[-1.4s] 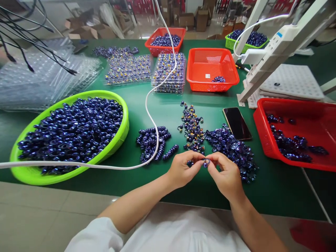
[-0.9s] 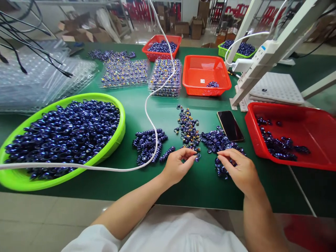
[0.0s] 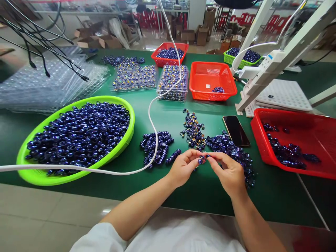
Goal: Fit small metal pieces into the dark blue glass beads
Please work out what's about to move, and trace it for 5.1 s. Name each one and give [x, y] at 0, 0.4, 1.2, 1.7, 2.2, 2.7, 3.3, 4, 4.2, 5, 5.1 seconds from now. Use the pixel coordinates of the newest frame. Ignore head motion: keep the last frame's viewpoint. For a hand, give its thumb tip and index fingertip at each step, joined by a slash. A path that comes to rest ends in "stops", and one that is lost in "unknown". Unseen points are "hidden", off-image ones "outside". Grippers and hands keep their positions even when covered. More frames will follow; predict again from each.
dark blue bead with metal fitting: [202, 160] [198, 156] [205, 162] [208, 164] [207, 165] [207, 160] [206, 165] [203, 170] [201, 168] hidden hidden
left hand: [204, 159]/[204, 156] [200, 155]/[201, 153] [204, 162]/[206, 156] [206, 165]/[210, 159] [204, 164]/[210, 160] [206, 163]/[206, 161] [205, 162]/[204, 161] [211, 179]/[212, 169] [210, 182]/[209, 164] [178, 157]/[183, 151] [187, 165]/[195, 160]
right hand: [211, 160]/[208, 155] [210, 162]/[208, 160] [209, 162]/[207, 159] [209, 162]/[207, 158] [208, 163]/[204, 159] [211, 163]/[207, 158] [207, 166]/[204, 162] [205, 173]/[201, 170] [203, 172]/[198, 167] [193, 169]/[191, 163] [193, 168]/[190, 166]

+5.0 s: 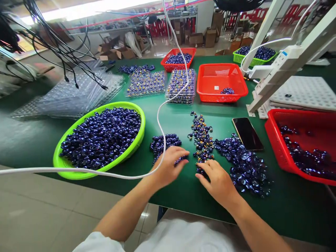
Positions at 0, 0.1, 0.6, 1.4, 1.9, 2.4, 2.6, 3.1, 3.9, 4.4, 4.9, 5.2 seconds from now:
dark blue bead with gold fitting: hidden [199, 169] [215, 169] [210, 167] [211, 165] [212, 168] [211, 169] [206, 173] [219, 168] [215, 167] [214, 167] [210, 167]
short stack of dark blue beads: [180, 160] [180, 160] [180, 160] [180, 160] [180, 160] [180, 160] [183, 159] [191, 156] [185, 158] stops
left hand: [184, 160]/[189, 154] [194, 168]/[202, 164] [209, 175]/[212, 160] [213, 169]/[213, 166] [210, 172]/[214, 167] [176, 166]/[178, 160] [176, 166]/[180, 161] [200, 174]/[199, 164] [214, 167]/[216, 161] [214, 169]/[218, 166] [215, 169]/[216, 162] [213, 163]/[212, 161]
right hand: [200, 172]/[198, 166] [201, 172]/[197, 170] [219, 165]/[215, 165] [214, 173]/[209, 165] [215, 171]/[212, 169] [216, 171]/[214, 172] [215, 170]/[214, 173] [212, 177]/[210, 179] [222, 166]/[219, 166] [217, 167]/[217, 168] [215, 165]/[217, 169] [220, 164]/[217, 165]

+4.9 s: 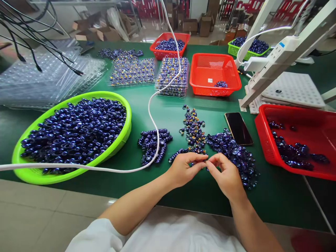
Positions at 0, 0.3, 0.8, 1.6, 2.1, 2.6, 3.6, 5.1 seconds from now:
right hand: [207, 161]/[209, 165] [213, 161]/[209, 161] [206, 168]/[203, 166] [210, 164]/[207, 162] [201, 173]/[197, 165] [211, 167]/[206, 165] stops

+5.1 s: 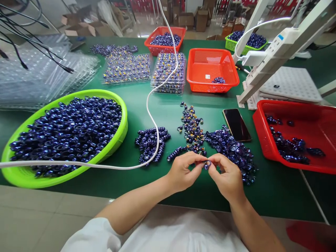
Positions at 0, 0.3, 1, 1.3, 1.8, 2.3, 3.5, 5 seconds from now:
dark blue bead with gold fitting: [207, 165] [206, 164] [200, 158] [201, 158] [201, 160] [204, 160] [204, 161] [209, 163]
left hand: [204, 164]/[210, 162] [203, 162]/[207, 161] [198, 155]/[200, 152] [199, 155]/[201, 152] [202, 158]/[204, 155] [203, 161]/[207, 156] [203, 159]/[204, 154] [203, 167]/[212, 160]
right hand: [209, 164]/[207, 164] [222, 160]/[220, 161] [214, 149]/[214, 150] [221, 160]/[217, 158] [214, 161]/[212, 158] [208, 159]/[207, 152] [207, 162]/[206, 158] [210, 162]/[208, 157]

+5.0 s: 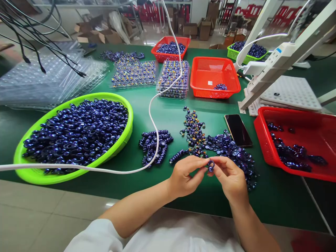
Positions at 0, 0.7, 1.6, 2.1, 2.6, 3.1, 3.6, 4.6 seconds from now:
dark blue bead with gold fitting: [211, 166] [210, 167] [205, 165] [205, 171] [190, 172] hidden hidden hidden
dark blue bead with gold fitting: hidden hidden hidden hidden hidden [202, 166] [209, 162] [205, 163]
left hand: [205, 170]/[214, 163] [205, 166]/[213, 163] [210, 176]/[208, 155] [211, 181]/[212, 169] [198, 182]/[198, 163] [120, 131]/[113, 120] [210, 172]/[212, 161] [208, 166]/[207, 164]
right hand: [211, 165]/[210, 160] [211, 166]/[207, 161] [208, 169]/[204, 164] [205, 174]/[202, 171] [199, 178]/[193, 166] [205, 165]/[202, 160] [214, 163]/[212, 160] [209, 170]/[205, 163]

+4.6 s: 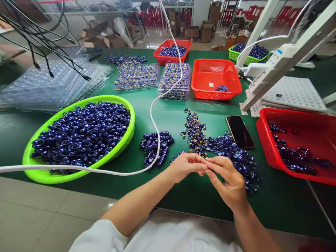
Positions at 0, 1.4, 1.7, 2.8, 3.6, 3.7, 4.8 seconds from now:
dark blue bead with gold fitting: [205, 165] [200, 174] [200, 174] [203, 172] [211, 171] stops
left hand: [208, 169]/[207, 166] [192, 178]/[194, 171] [160, 167]/[162, 162] [204, 162]/[209, 156] [209, 167]/[208, 160] [210, 168]/[208, 160] [211, 174]/[212, 165]
right hand: [210, 172]/[205, 164] [205, 176]/[204, 179] [205, 176]/[204, 179] [208, 176]/[207, 177] [214, 171]/[213, 171] stops

